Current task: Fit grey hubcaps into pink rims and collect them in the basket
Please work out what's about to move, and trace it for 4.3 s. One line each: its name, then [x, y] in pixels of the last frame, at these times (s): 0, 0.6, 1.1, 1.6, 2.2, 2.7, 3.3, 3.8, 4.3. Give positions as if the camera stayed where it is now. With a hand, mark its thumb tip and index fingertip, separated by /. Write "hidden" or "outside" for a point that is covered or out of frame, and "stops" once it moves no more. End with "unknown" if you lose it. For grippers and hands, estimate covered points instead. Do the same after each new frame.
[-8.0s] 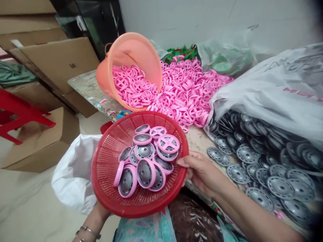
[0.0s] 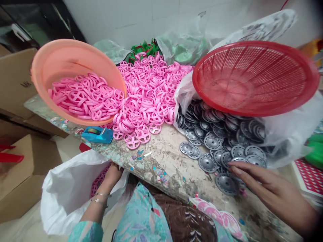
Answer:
white sack: [78, 192] [88, 175] stops
bunch of pink rims: hidden hidden hidden hidden [145, 108] [136, 111] [143, 130] [169, 145] [178, 143]
left hand: [124, 165]/[122, 163] [179, 159]/[185, 153] [189, 158]/[192, 149] [181, 164]/[188, 154] [130, 135]/[125, 124] [129, 121]/[120, 115] [142, 129]/[140, 123] [169, 149]/[168, 137] [163, 141]/[169, 135]
right hand: [237, 173]/[228, 165] [221, 165]/[212, 159] [223, 145]/[219, 141] [219, 165]/[234, 151] [181, 154]/[182, 138] [131, 115]/[132, 100] [143, 132]/[141, 121] [171, 148]/[167, 135] [193, 162]/[188, 153]

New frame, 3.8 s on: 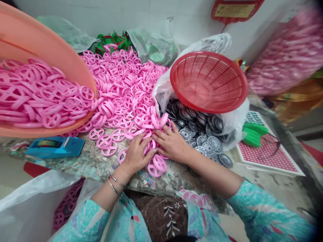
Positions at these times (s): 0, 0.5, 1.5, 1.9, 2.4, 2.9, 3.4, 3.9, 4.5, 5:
bunch of pink rims: [154, 147] [165, 145] [171, 140] stops
pink wheel rim: hidden [156, 172] [174, 172] [179, 170] [179, 165] [186, 158] [189, 151] [182, 147] [213, 92] [205, 100]
grey hubcap: hidden hidden [203, 169] [199, 169] [197, 166] [199, 159] [189, 154] [182, 148] [212, 92] [205, 101]
pink wheel rim: hidden hidden hidden hidden hidden hidden hidden hidden [148, 138] [156, 136]
left hand: [154, 150]/[152, 138] [148, 143]/[153, 135] [169, 171]/[166, 164] [176, 170]/[174, 165] [174, 166]/[171, 160] [186, 159]/[182, 155] [189, 150]/[185, 146] [188, 153]/[181, 145] [149, 142]/[148, 136] [153, 142]/[153, 138]
right hand: [156, 149]/[151, 136] [179, 159]/[173, 151] [184, 189]/[178, 184] [198, 170]/[201, 162] [197, 170]/[197, 159] [206, 156]/[206, 154] [192, 151]/[189, 144] [188, 148]/[183, 138] [221, 102]/[235, 85] [204, 157]/[203, 145]

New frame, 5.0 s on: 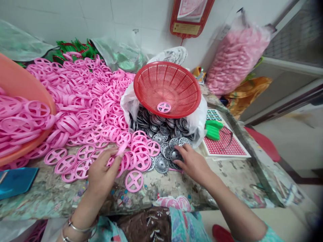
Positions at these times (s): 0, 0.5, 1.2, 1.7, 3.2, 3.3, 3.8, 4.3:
pink wheel rim: [121, 150] [153, 154] [151, 153] [161, 105] stops
grey hubcap: [176, 156] [159, 152] [152, 155] [161, 105] stops
pink wheel rim: hidden hidden hidden [133, 158] [146, 159] [147, 157] [151, 157] [174, 100]
grey hubcap: hidden hidden hidden [166, 152] [146, 159] [147, 158] [151, 158] [174, 100]
left hand: [121, 155]/[122, 151] [149, 154]/[144, 154] [148, 153]/[143, 149] [141, 159]/[136, 152] [148, 160]/[148, 152] [147, 158]/[147, 148] [153, 157]/[151, 147] [143, 157]/[142, 148]
right hand: [176, 159]/[174, 147] [164, 149]/[168, 149] [155, 151]/[152, 144] [164, 142]/[159, 140] [153, 174]/[147, 171] [158, 164]/[153, 155] [152, 156]/[154, 154] [170, 135]/[165, 128]

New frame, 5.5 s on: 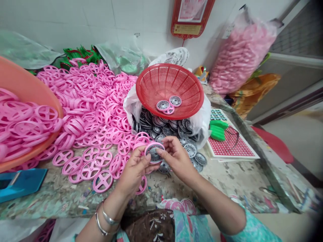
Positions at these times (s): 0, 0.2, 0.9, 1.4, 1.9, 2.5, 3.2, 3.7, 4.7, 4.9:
pink wheel rim: [154, 153] [154, 153] [177, 108] stops
grey hubcap: [154, 153] [154, 155] [176, 108] [176, 108] [176, 108] [176, 108] hidden hidden hidden hidden
pink wheel rim: hidden hidden [148, 165] [148, 163] [151, 158] [157, 159] [173, 105] [171, 110] stops
grey hubcap: hidden hidden [170, 153] [172, 155] [153, 156] [157, 159] [173, 105] [171, 110] stops
pink wheel rim: hidden hidden hidden hidden hidden hidden hidden [142, 149] [147, 155] [153, 161]
grey hubcap: hidden hidden hidden hidden hidden hidden [170, 151] [169, 153] [165, 153] [158, 161]
left hand: [153, 154]/[150, 149] [153, 152]/[150, 151] [147, 160]/[149, 159] [148, 167]/[148, 168] [148, 155]/[147, 155] [159, 164]/[154, 157] [137, 156]/[138, 150] [148, 156]/[143, 141] [141, 148]/[148, 147] [149, 151]/[157, 151]
right hand: [158, 150]/[161, 145] [157, 152]/[156, 148] [171, 145]/[166, 142] [173, 155]/[170, 149] [163, 168]/[154, 167] [161, 158]/[159, 150] [180, 116]/[187, 103] [166, 160]/[166, 149] [165, 159]/[165, 145] [159, 170]/[155, 153]

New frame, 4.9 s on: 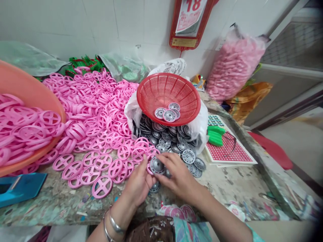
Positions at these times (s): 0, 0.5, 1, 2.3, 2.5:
pink wheel rim: [153, 165] [157, 171] [173, 116] [176, 114] [176, 114]
grey hubcap: [157, 165] [157, 171] [174, 115] stops
pink wheel rim: hidden hidden [148, 171] [156, 160] [156, 161]
left hand: [148, 155]/[156, 156] [154, 163]/[157, 164] [146, 160]/[143, 153] [156, 163]/[151, 157] [155, 164]/[151, 158]
right hand: [158, 174]/[154, 158] [159, 169]/[157, 162] [179, 125]/[180, 115] [168, 156]/[164, 148] [171, 155]/[165, 149]

